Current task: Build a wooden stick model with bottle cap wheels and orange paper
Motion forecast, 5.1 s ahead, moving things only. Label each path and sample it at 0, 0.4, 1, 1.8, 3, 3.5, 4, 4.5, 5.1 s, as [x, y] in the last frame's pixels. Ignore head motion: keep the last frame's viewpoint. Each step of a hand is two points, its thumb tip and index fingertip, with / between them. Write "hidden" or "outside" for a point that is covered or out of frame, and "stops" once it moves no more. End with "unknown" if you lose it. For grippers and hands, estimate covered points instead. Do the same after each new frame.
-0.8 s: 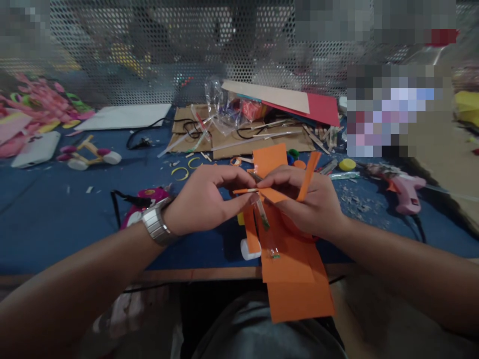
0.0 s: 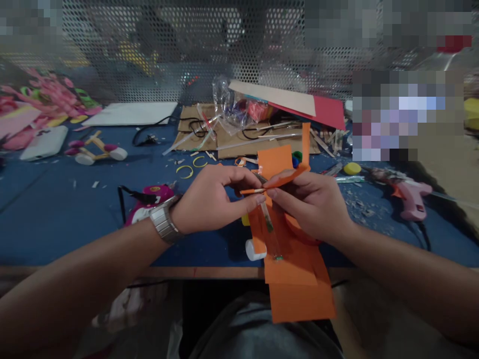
orange paper strip: [296, 171] [291, 167] [285, 162] [278, 161] [272, 168] [270, 169] [274, 162] stops
right hand: [266, 190]/[273, 200] [269, 189]/[269, 197] [265, 192]/[271, 196] [265, 195]/[272, 198] [269, 196]/[267, 200] [269, 195]/[267, 199] [268, 196]/[269, 200] [266, 199]/[270, 201] [267, 200]/[282, 177]

